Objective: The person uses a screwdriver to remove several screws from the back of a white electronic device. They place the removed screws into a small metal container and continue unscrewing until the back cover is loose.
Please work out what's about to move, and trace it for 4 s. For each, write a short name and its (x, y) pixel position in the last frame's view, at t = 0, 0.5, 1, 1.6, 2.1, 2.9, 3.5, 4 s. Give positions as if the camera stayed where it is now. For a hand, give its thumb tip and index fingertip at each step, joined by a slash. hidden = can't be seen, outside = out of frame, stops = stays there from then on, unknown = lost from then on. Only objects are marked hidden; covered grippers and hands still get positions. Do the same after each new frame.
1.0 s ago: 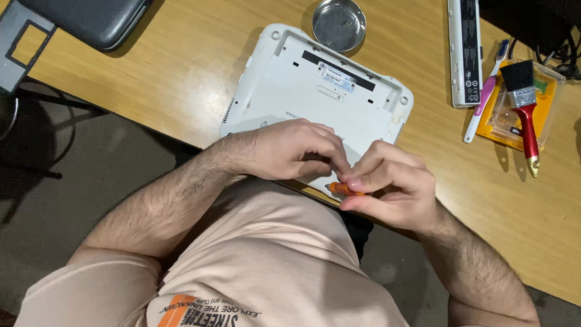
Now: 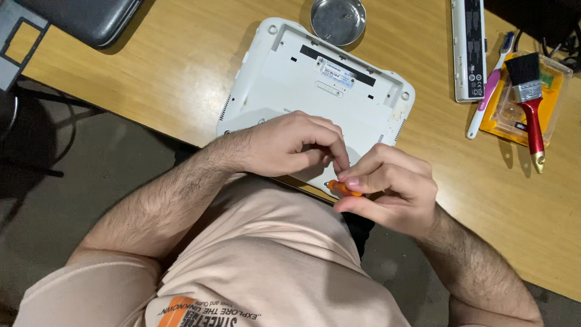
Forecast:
orange-red screwdriver: (343, 188) (342, 187) (344, 187) (342, 190) (341, 189) (344, 187) (444, 79) (428, 60)
left hand: (325, 154)/(343, 172) (318, 158)/(338, 174) (317, 158)/(337, 174) (339, 204)/(337, 187) (338, 215)/(340, 184) (337, 202)/(332, 181) (320, 129)/(312, 116) (301, 100)/(297, 72)
right hand: (331, 204)/(346, 186) (342, 199)/(348, 188) (338, 199)/(350, 186) (340, 204)/(345, 198) (335, 199)/(349, 187) (336, 197)/(343, 184) (467, 90)/(480, 83) (423, 92)/(425, 75)

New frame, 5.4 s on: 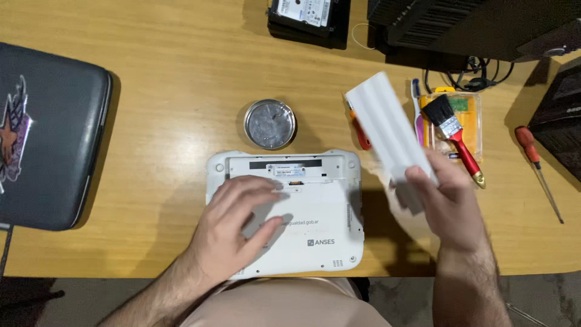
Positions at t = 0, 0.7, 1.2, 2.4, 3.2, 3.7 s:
white laptop battery: (392, 138) (294, 197) (289, 191) (285, 166) (284, 167) (289, 165)
left hand: (280, 217)/(280, 196) (241, 204)/(238, 184) (237, 213)/(224, 182) (238, 182)/(219, 176) (230, 181)/(221, 186) (247, 182)/(244, 145)
right hand: (411, 169)/(398, 157) (344, 208)/(332, 190) (337, 205)/(346, 192) (339, 181)/(348, 173) (340, 178)/(349, 174) (334, 185)/(328, 150)

